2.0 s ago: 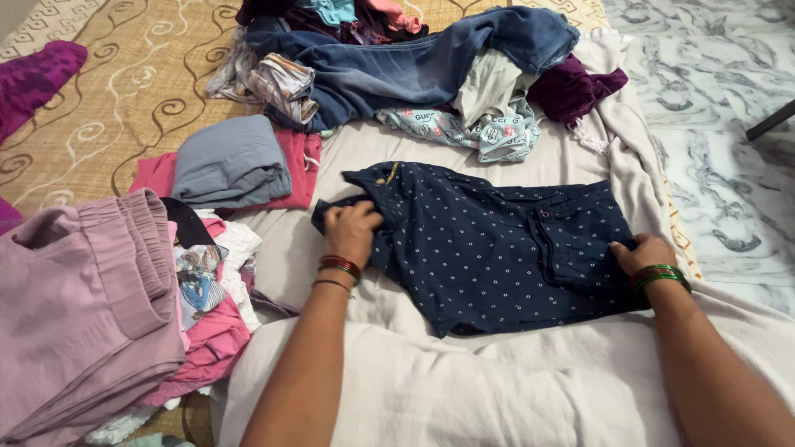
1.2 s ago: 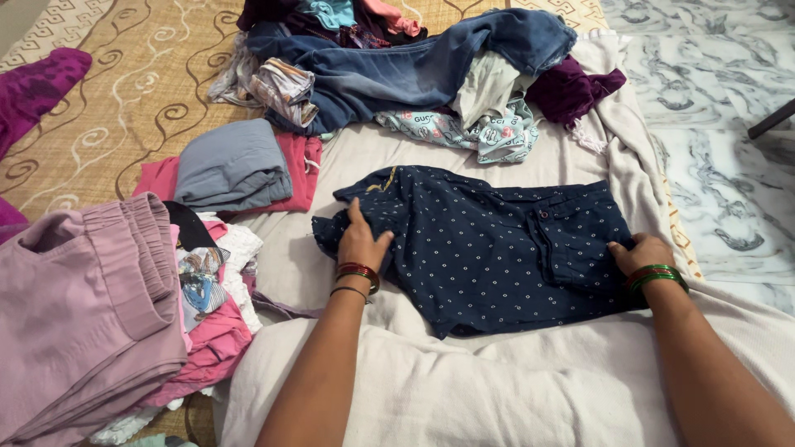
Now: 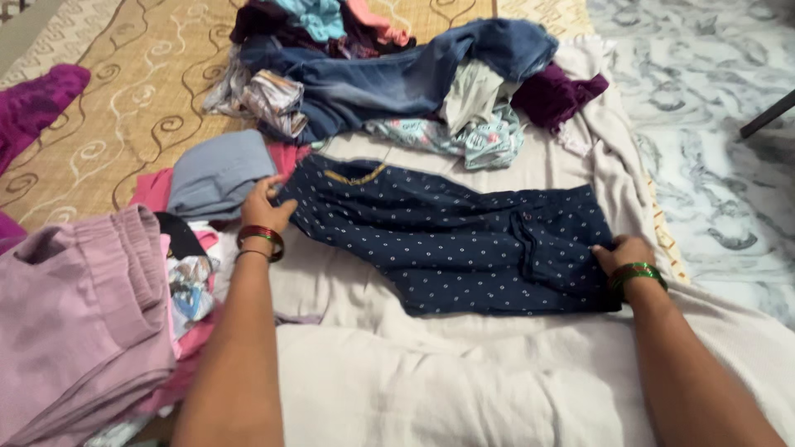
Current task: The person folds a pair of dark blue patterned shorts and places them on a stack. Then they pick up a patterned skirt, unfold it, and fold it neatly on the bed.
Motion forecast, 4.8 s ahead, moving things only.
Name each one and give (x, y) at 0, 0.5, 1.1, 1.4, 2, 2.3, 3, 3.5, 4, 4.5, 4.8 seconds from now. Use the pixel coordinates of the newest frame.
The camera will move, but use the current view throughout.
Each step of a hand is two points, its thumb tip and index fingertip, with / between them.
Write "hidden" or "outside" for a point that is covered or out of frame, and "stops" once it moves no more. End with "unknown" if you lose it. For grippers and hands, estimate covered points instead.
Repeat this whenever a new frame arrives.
dark blue dotted shorts: (460, 246) (460, 249) (478, 262) (479, 258) (481, 259) (477, 262) (473, 264) (478, 263) (455, 264) (436, 264) (433, 264)
left hand: (292, 201)/(280, 179) (326, 240)/(315, 240) (328, 261)/(288, 261) (332, 252)/(303, 248) (312, 230)/(298, 233) (341, 225)/(330, 219) (393, 261)/(379, 231) (391, 252)/(386, 242) (406, 257)/(407, 257) (412, 262)/(411, 262) (413, 263)/(412, 262)
right hand: (596, 249)/(615, 243) (593, 252)/(623, 245) (600, 236)/(626, 222) (482, 345)/(468, 309) (471, 315)/(472, 311) (524, 262)/(522, 256) (595, 241)/(597, 224) (612, 244)/(637, 240) (510, 248)/(523, 219) (467, 264)/(468, 247) (483, 280)/(484, 260)

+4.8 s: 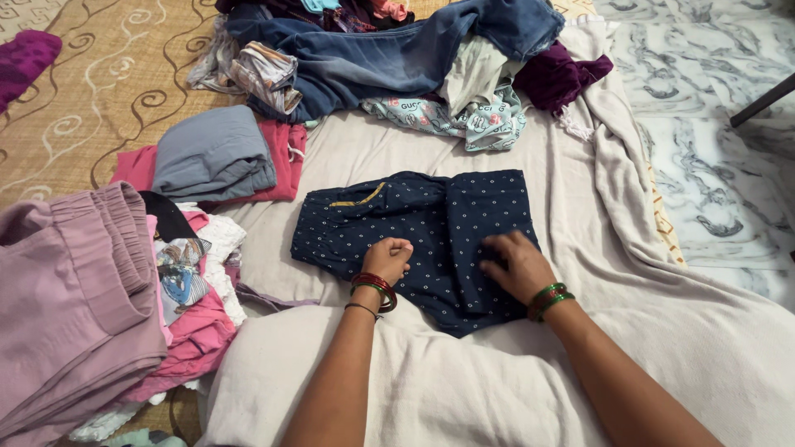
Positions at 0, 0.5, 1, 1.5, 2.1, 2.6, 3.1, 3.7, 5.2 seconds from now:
dark blue dotted shorts: (432, 248) (432, 248) (434, 249) (434, 249) (483, 245) (437, 244) (417, 227) (402, 234) (515, 249)
left hand: (411, 247)/(410, 247) (411, 249)/(410, 247) (412, 250)/(410, 249) (411, 246)/(410, 244) (406, 226)/(411, 229) (393, 210)/(409, 219) (345, 197)/(367, 206) (354, 215)/(335, 214) (420, 231)/(413, 232)
right hand: (483, 264)/(485, 244) (512, 236)/(518, 214) (501, 207)/(521, 187) (512, 240)/(521, 240) (560, 215)/(572, 215) (453, 202)/(465, 187) (364, 219)/(368, 195) (353, 244)/(348, 229) (583, 222)/(605, 208)

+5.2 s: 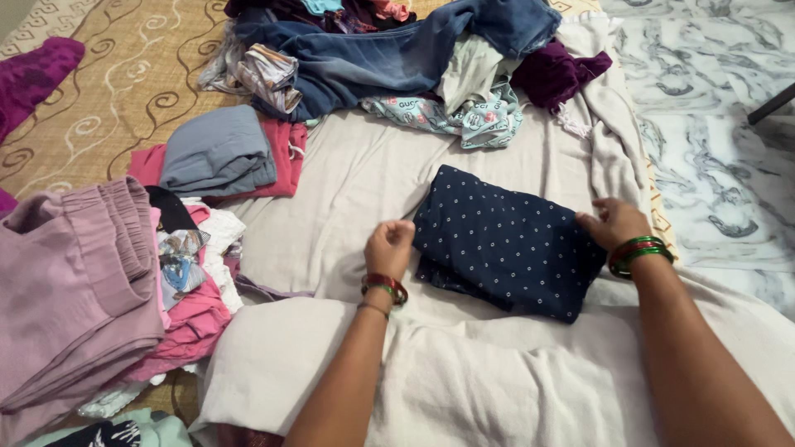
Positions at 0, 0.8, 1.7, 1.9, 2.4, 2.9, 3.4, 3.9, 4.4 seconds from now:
dark blue dotted shorts: (507, 243) (503, 246) (504, 248) (503, 258) (482, 265) (390, 260) (216, 255) outside outside
left hand: (412, 225)/(406, 227) (433, 216)/(413, 223) (454, 243)/(440, 247) (455, 257)/(449, 256) (441, 271)/(436, 257) (355, 285)/(353, 257) (130, 302)/(140, 263) outside outside
right hand: (576, 216)/(599, 202) (566, 207)/(585, 189) (498, 254)/(504, 225) (496, 260)/(499, 232) (480, 274)/(478, 244) (447, 266)/(458, 245) (320, 241)/(309, 245) (108, 243)/(112, 217) (97, 249)/(86, 181)

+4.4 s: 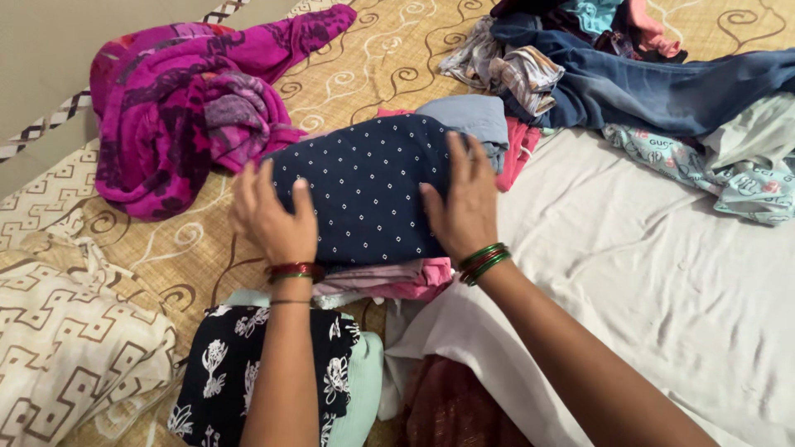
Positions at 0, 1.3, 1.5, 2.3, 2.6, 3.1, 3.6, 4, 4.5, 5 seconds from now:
dark blue dotted shorts: (363, 190) (324, 210) stops
grey and orange patterned skirt: (512, 72) (512, 72) (512, 72) (512, 72) (512, 72) (472, 109) (471, 75) (571, 19) (635, 170) (581, 193)
blue jeans: (658, 93) (658, 93) (658, 93) (658, 93) (658, 93) (658, 93) (632, 112) (696, 63) (723, 265) (723, 265)
mint green shirt: hidden hidden hidden hidden hidden hidden hidden hidden (597, 55) (543, 89)
left hand: (304, 187)/(269, 165) (388, 179)/(372, 154) (413, 181)/(389, 155) (556, 262)/(541, 225) (551, 238)/(533, 193) (527, 153)/(516, 93) (512, 94)/(517, 77) (653, 30)/(679, 2) (655, 100)/(642, 58) (550, 112)/(521, 119)
right hand: (427, 191)/(457, 139) (415, 240)/(419, 196) (447, 243)/(455, 201) (616, 287)/(625, 254) (625, 272)/(640, 248) (659, 249)/(667, 226) (686, 244)/(699, 221) (690, 245)/(706, 222) unknown

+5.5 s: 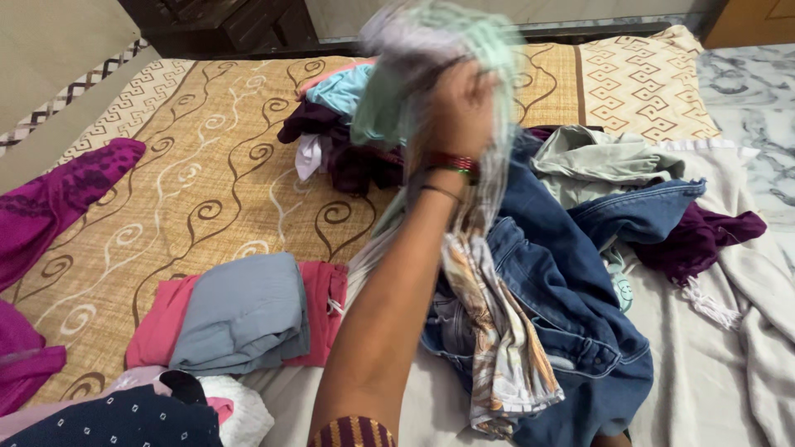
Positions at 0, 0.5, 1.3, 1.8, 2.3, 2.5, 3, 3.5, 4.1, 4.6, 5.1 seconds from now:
grey and orange patterned skirt: (478, 261) (502, 255) (515, 324) (515, 324) (515, 324) (515, 324) (515, 324) (515, 324) (515, 324) (499, 293) (547, 408)
mint green shirt: (416, 81) (632, 243) (628, 225) (616, 242) stops
left hand: (490, 80)/(484, 72) (576, 281)/(573, 261) (481, 90)/(471, 59) (402, 228)/(394, 205) (423, 295)/(406, 268) (444, 345)/(418, 313) (476, 421)/(441, 365) outside/(469, 396) (495, 435)/(467, 374) (491, 344)/(499, 321) outside

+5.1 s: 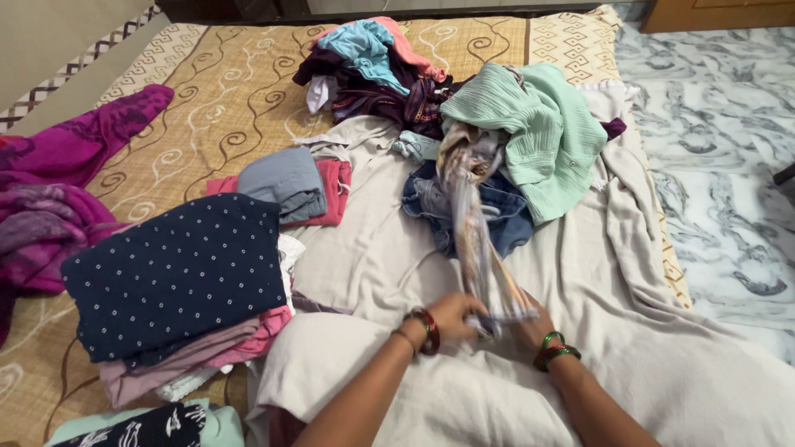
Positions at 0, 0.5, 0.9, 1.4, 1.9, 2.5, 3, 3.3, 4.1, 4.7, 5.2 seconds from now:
grey and orange patterned skirt: (476, 223) (477, 253) (481, 284) (483, 289) (467, 293) (443, 294) (445, 291) (454, 293) (440, 293) (436, 299) (459, 299)
left hand: (480, 336)/(492, 323) (482, 289)/(469, 298) (465, 266)/(453, 259) (405, 272)/(399, 270) (453, 295)/(441, 275) (349, 274)/(353, 258) (391, 275)/(393, 281) (393, 272)/(399, 277) (345, 246)/(359, 244) (369, 251)/(382, 249) (442, 340)/(445, 341)
right hand: (514, 289)/(507, 290) (498, 317)/(488, 312) (525, 369)/(510, 368) (580, 290)/(570, 281) (522, 345)/(507, 281) (585, 283)/(569, 266) (534, 296)/(539, 253) (444, 312)/(432, 277) (457, 306)/(455, 297) (450, 305)/(444, 295) (437, 269)/(432, 261)

